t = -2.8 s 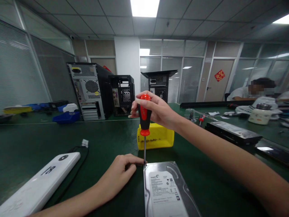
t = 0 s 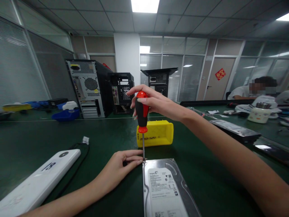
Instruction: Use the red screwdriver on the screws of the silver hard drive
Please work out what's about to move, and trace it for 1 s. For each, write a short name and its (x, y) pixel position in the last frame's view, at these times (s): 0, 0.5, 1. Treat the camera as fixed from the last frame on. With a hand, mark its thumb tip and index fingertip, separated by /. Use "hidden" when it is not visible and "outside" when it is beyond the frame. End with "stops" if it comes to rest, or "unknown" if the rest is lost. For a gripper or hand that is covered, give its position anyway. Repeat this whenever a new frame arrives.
red and black screwdriver: (142, 120) (145, 119) (149, 118)
left hand: (143, 159)/(145, 151) (142, 161)/(145, 152) (144, 164)/(147, 160)
right hand: (140, 100)/(128, 96) (147, 99)/(134, 96) (144, 105)/(143, 102)

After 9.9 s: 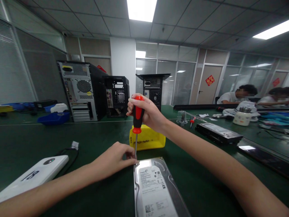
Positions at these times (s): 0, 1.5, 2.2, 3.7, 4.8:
left hand: (140, 161)/(136, 162) (133, 163)/(136, 163) (136, 163)/(136, 163) (134, 165)/(136, 165) (135, 163)/(135, 165)
right hand: (133, 100)/(133, 99) (134, 109)/(127, 98) (130, 112)/(124, 98) (128, 113)/(130, 99) (129, 107)/(127, 98)

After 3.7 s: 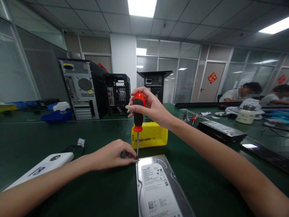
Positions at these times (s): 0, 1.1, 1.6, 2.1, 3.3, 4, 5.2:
left hand: (136, 162)/(138, 162) (138, 160)/(137, 162) (137, 160)/(138, 161) (137, 158)/(138, 163) (138, 160)/(138, 163) (139, 156)/(139, 159) (141, 156)/(140, 160)
right hand: (131, 110)/(132, 96) (132, 104)/(129, 94) (132, 104)/(129, 94) (134, 104)/(128, 93) (131, 106)/(128, 94) stops

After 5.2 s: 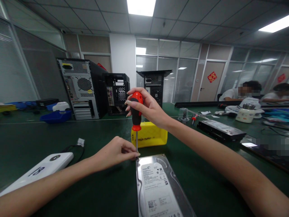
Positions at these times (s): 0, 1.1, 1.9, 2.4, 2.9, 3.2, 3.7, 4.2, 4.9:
left hand: (140, 156)/(140, 159) (137, 162)/(140, 160) (136, 160)/(143, 150) (137, 159)/(144, 142) (138, 159)/(143, 145) (138, 159)/(142, 146) (139, 161)/(143, 146) (138, 161)/(142, 150) (136, 162)/(145, 146)
right hand: (130, 105)/(129, 95) (130, 103)/(124, 94) (129, 106)/(131, 96) (131, 101)/(131, 97) (134, 97)/(126, 98) (123, 105)/(127, 100) (130, 95)/(123, 100) (125, 101)/(123, 97) (127, 102)/(129, 97)

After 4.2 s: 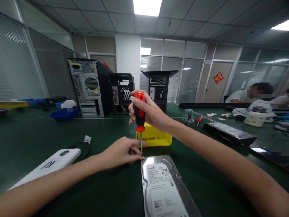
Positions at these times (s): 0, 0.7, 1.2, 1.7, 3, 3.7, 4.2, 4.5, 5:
left hand: (144, 160)/(147, 150) (142, 161)/(150, 146) (143, 160)/(149, 146) (144, 160)/(148, 146) (146, 155)/(148, 157) (146, 156)/(147, 156) (146, 154)/(148, 155) (146, 152)/(148, 154) (146, 153)/(146, 156)
right hand: (135, 101)/(132, 96) (136, 101)/(137, 96) (140, 96)/(132, 94) (138, 101)/(137, 96) (140, 97)/(136, 97) (139, 97)/(136, 96) stops

